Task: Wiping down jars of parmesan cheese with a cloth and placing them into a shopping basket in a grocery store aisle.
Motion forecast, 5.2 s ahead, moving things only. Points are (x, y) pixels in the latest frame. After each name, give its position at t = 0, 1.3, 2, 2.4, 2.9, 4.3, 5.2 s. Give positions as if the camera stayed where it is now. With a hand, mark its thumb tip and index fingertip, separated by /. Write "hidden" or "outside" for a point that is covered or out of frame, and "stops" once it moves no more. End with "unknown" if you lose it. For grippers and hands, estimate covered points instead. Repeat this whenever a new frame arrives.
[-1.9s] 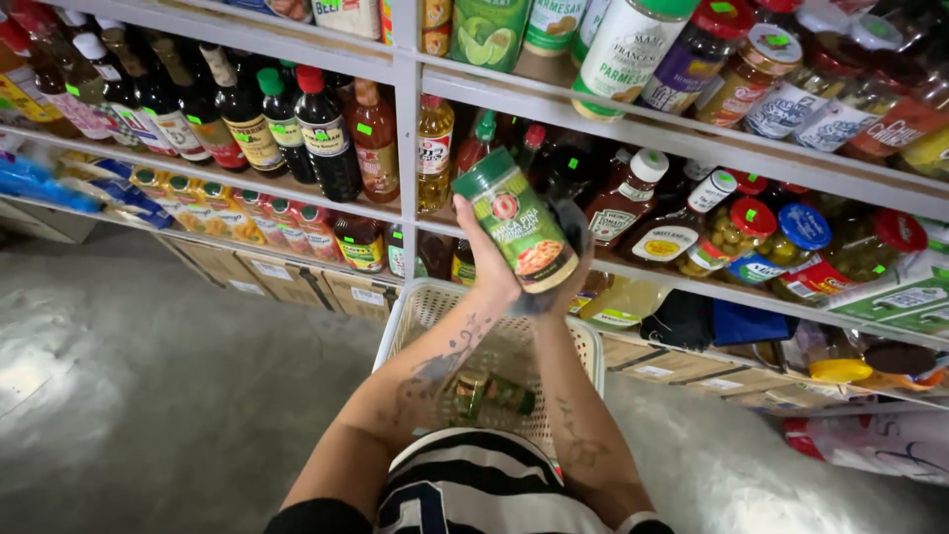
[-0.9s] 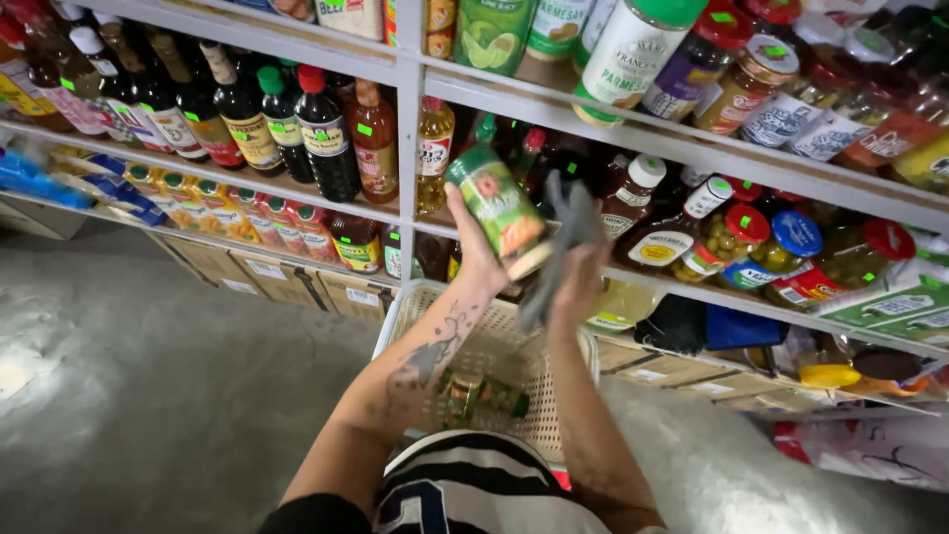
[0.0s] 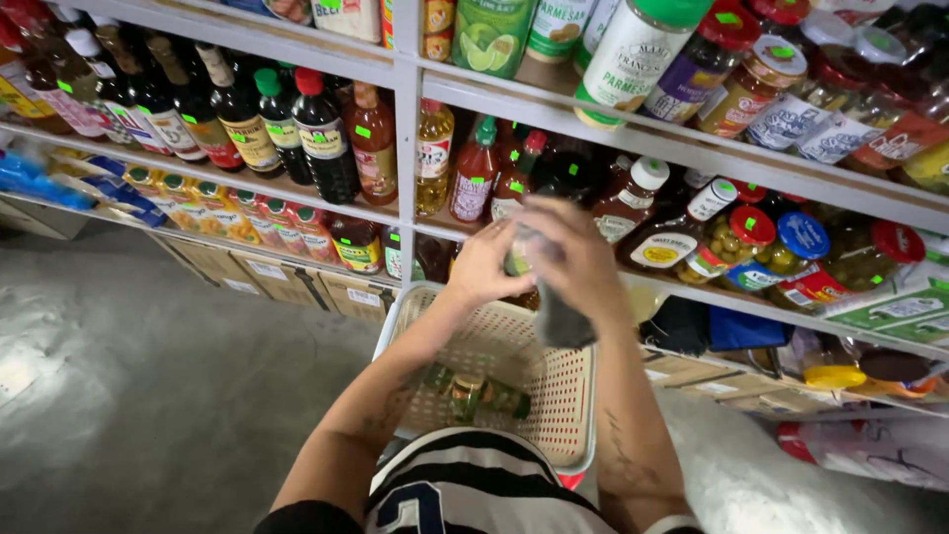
green-lidded parmesan jar with green label: (520, 249) (660, 48) outside outside outside outside outside
gray cloth: (560, 304) (561, 202) (546, 143) (546, 139) (546, 160) (552, 175) (553, 185)
left hand: (537, 264)/(518, 221) (592, 122)/(564, 27) (560, 40)/(533, 14) (552, 58)/(548, 20) (573, 56)/(556, 11) (599, 30)/(557, 21) (599, 24)/(555, 21)
right hand: (553, 222)/(557, 205) (578, 117)/(659, 74) (566, 72)/(611, 46) (574, 63)/(597, 47) (566, 71)/(578, 56) (542, 98)/(573, 40) (540, 108)/(563, 66)

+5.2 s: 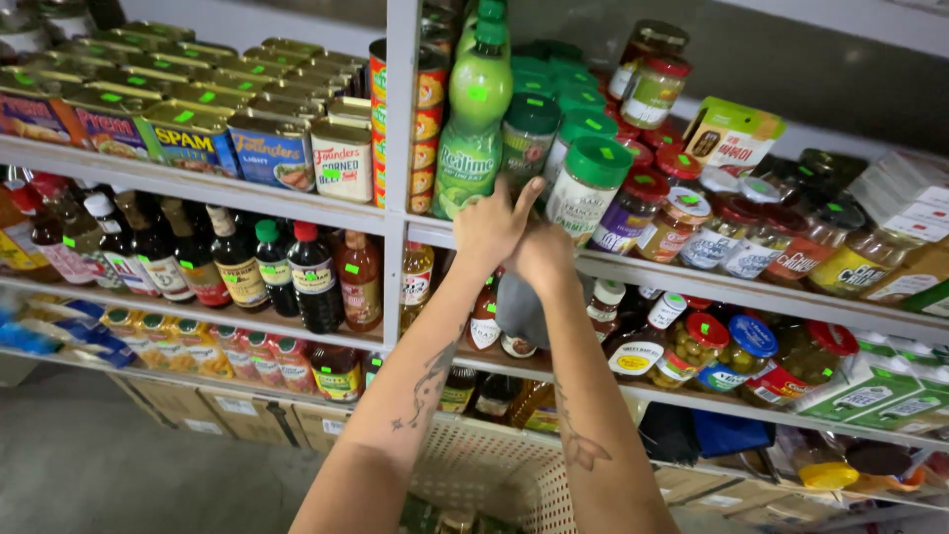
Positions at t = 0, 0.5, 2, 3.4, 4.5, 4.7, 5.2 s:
green-lidded parmesan jar with green label: (526, 144) hidden hidden (485, 119) stops
gray cloth: (520, 307) (531, 339) outside (453, 318) (491, 316) (499, 363) (504, 334)
green-lidded parmesan jar with green label: hidden hidden (443, 513) (418, 317) (471, 321) (474, 311) (470, 325)
left hand: (539, 185)/(505, 184) (540, 262)/(535, 229) (412, 487)/(419, 479) (394, 292)/(403, 273) (448, 284)/(468, 277) (443, 271)/(441, 254) (442, 286)/(462, 279)
right hand: (502, 246)/(516, 214) (530, 266)/(532, 246) (456, 518)/(473, 484) (463, 312)/(473, 279) (484, 300)/(509, 262) (513, 321)/(485, 308) (517, 297)/(501, 303)

